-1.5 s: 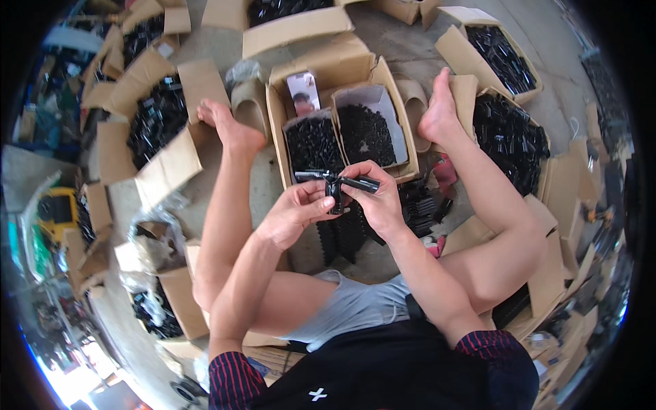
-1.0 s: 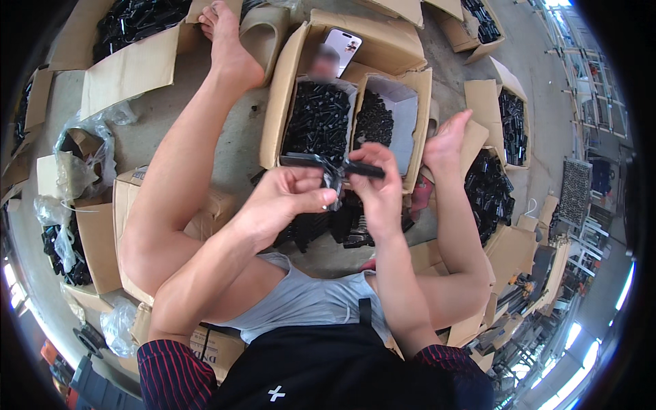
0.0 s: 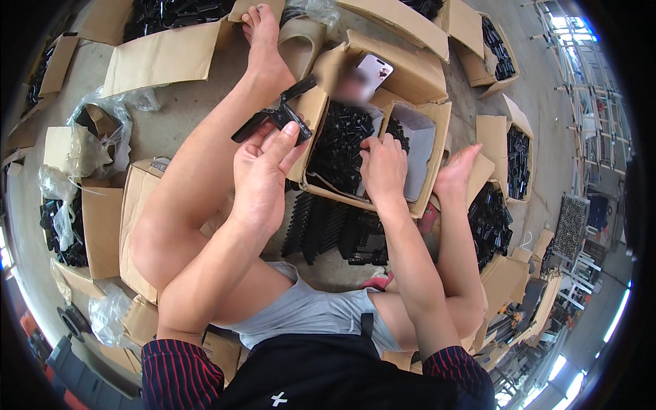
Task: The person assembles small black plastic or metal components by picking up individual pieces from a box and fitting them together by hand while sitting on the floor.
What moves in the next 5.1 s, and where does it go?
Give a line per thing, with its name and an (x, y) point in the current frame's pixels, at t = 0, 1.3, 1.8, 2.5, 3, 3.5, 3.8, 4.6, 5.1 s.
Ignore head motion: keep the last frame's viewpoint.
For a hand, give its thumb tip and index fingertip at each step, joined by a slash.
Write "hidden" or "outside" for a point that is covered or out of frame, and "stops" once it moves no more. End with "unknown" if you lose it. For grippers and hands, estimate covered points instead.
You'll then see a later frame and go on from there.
black T-shaped pipe joint: (281, 115) (339, 145) (348, 144) (342, 157) (342, 156) (335, 149) stops
left hand: (289, 125)/(293, 117) (344, 173)/(341, 146) (352, 173)/(349, 146) (338, 174)/(330, 155) (334, 164)/(341, 161) (328, 157)/(328, 153) (332, 160)/(330, 157) (335, 163)/(329, 157) (338, 169)/(330, 154)
right hand: (366, 151)/(367, 146) (358, 159)/(361, 149) (375, 160)/(379, 149) (345, 160)/(344, 154) (382, 151)/(371, 148) (387, 157)/(388, 150) (389, 158)/(392, 151) (378, 168)/(385, 157) (355, 161)/(361, 156)

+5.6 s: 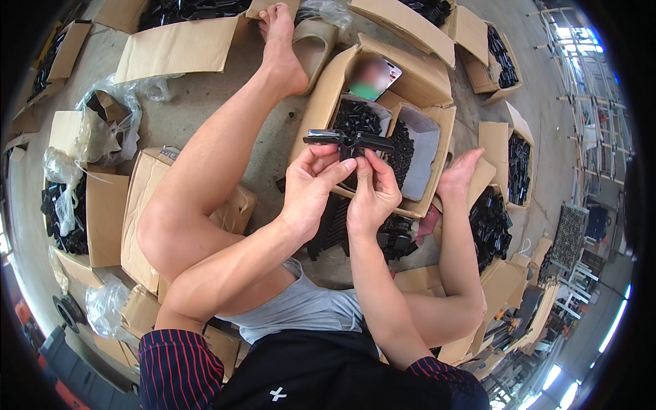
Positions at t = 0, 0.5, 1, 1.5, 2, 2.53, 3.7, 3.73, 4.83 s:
black T-shaped pipe joint: (348, 143) (349, 144) (351, 146) (352, 146) (356, 148) (365, 175) (362, 220) (362, 220) (363, 193)
left hand: (350, 163)/(339, 149) (351, 164)/(340, 149) (352, 165)/(343, 150) (353, 167)/(343, 151) (356, 170)/(345, 153) (358, 195)/(350, 178) (354, 237)/(352, 220) (353, 236)/(352, 220) (365, 210)/(367, 183)
right hand: (360, 158)/(364, 153) (362, 154)/(364, 152) (360, 157)/(364, 148) (364, 158)/(366, 153) (366, 162)/(369, 156) (370, 188)/(372, 183) (367, 234)/(365, 229) (366, 233)/(365, 228) (377, 209)/(373, 222)

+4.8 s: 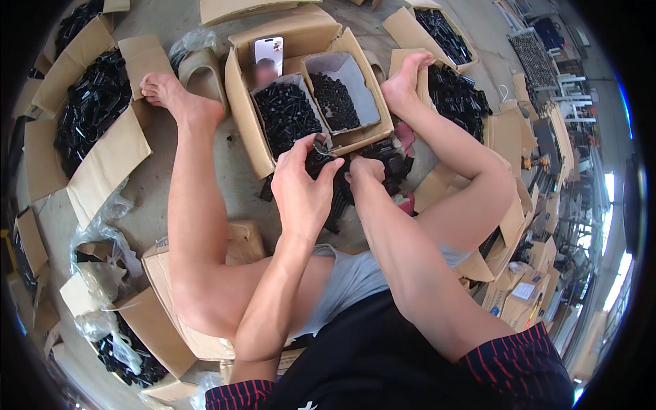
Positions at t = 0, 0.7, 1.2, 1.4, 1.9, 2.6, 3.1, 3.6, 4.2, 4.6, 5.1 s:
black T-shaped pipe joint: (321, 150) (313, 149) (308, 154) (311, 154) (314, 158) (347, 169) (338, 153) (328, 150) (341, 160) (361, 170) (358, 167)
black half-pipe clamp plate: hidden hidden hidden (331, 169) (374, 180) (412, 167) (368, 165) (343, 144) (369, 147) (383, 152) (380, 149)
left hand: (334, 161)/(318, 140) (338, 164)/(326, 147) (330, 165)/(321, 149) (333, 166)/(324, 151) (333, 169)/(326, 156) (353, 174)/(352, 158) (346, 165)/(339, 141) (347, 162)/(336, 139) (367, 178)/(351, 148) (369, 180)/(352, 147) (365, 185)/(349, 147)
right hand: (354, 154)/(360, 168) (345, 156)/(352, 168) (339, 156)/(336, 163) (341, 162)/(338, 164) (373, 190)/(378, 174) (423, 172)/(423, 156) (378, 167)/(375, 157) (357, 177)/(357, 123) (373, 171)/(376, 131) (383, 170)/(383, 149) (372, 172)/(372, 150)

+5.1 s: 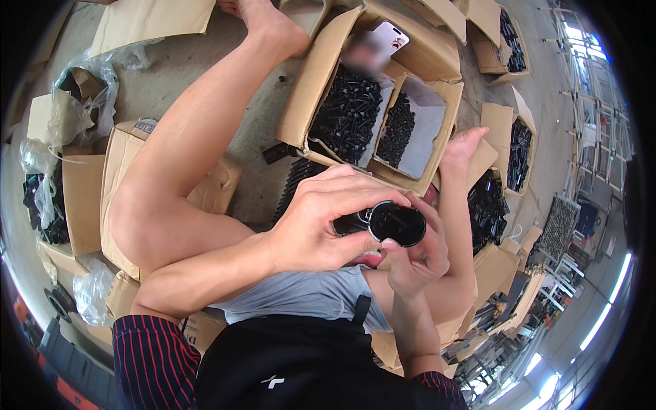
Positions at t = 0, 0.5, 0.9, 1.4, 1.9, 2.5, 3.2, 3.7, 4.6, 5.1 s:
black T-shaped pipe joint: (385, 221) (386, 221) (384, 226) (387, 229) (385, 216) (382, 191) (382, 175) (355, 175) (356, 146) (357, 151)
black half-pipe clamp plate: (417, 224) (414, 222) (409, 229) (413, 231) (410, 214) (399, 193) (398, 169) (368, 166) hidden hidden
left hand: (377, 243)/(398, 202) (385, 253)/(401, 208) (381, 249)/(403, 210) (386, 256)/(403, 213) (382, 244)/(396, 204) (357, 204)/(374, 172) (375, 171)/(380, 175) (348, 145)/(355, 157) (342, 144)/(345, 150) (347, 148)/(346, 147)
right hand: (389, 233)/(408, 217) (394, 241)/(410, 222) (397, 248)/(411, 227) (400, 249)/(412, 224) (396, 233)/(407, 211) (371, 207)/(391, 177) (392, 173)/(394, 153) (407, 133)/(407, 129) (393, 146)/(391, 140) (394, 150)/(393, 139)

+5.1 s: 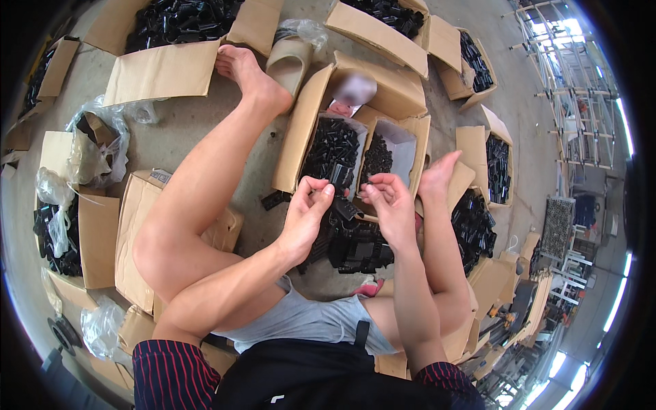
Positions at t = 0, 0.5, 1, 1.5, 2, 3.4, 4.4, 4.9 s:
black T-shaped pipe joint: (339, 191) (342, 192) (343, 189) (344, 188) (344, 189) (341, 188) (361, 200) (363, 207)
small black nut: (365, 188) (364, 196) (353, 197) hidden hidden hidden hidden hidden
left hand: (331, 189)/(330, 189) (337, 192)/(332, 188) (340, 196)/(332, 189) (339, 196)/(331, 189) (339, 198)/(331, 191) (334, 200)/(326, 193) (350, 217)/(350, 193) (353, 234)/(357, 220)
right hand: (372, 185)/(370, 176) (366, 198)/(367, 194) (355, 200)/(357, 191) (354, 198)/(354, 197) (352, 202)/(354, 198) (346, 202)/(350, 201) (379, 205)/(377, 195) (384, 211)/(383, 199)

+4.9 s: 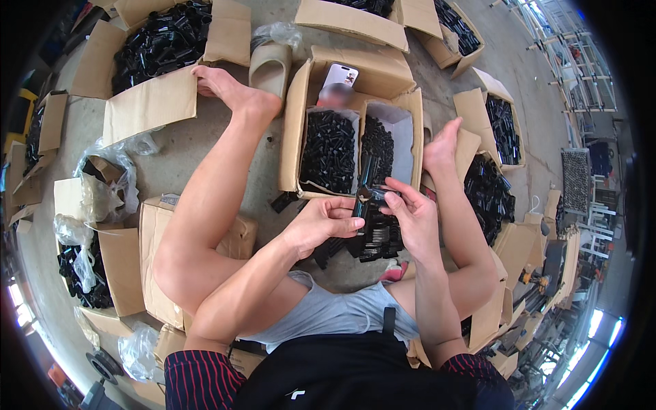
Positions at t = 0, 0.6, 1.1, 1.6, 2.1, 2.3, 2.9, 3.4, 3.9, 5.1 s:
black T-shaped pipe joint: (367, 193) (335, 146) (304, 143) (333, 151) (319, 153) (320, 156) (320, 154) (320, 155) (320, 155) (325, 122)
left hand: (361, 221)/(364, 207) (325, 183)/(320, 161) (282, 174)/(279, 149) (308, 172)/(308, 149) (310, 170)/(310, 137) (310, 170)/(310, 137) (310, 170)/(310, 139) (310, 172)/(310, 143) (312, 172)/(312, 148) (310, 151)/(313, 141)
right hand: (387, 194)/(386, 181) (372, 153)/(367, 139) (328, 156)/(331, 154) (369, 162)/(365, 155) (328, 154)/(323, 145) (325, 157)/(319, 147) (327, 161)/(319, 152) (323, 159)/(321, 151) (329, 157)/(328, 151) (368, 176)/(374, 170)

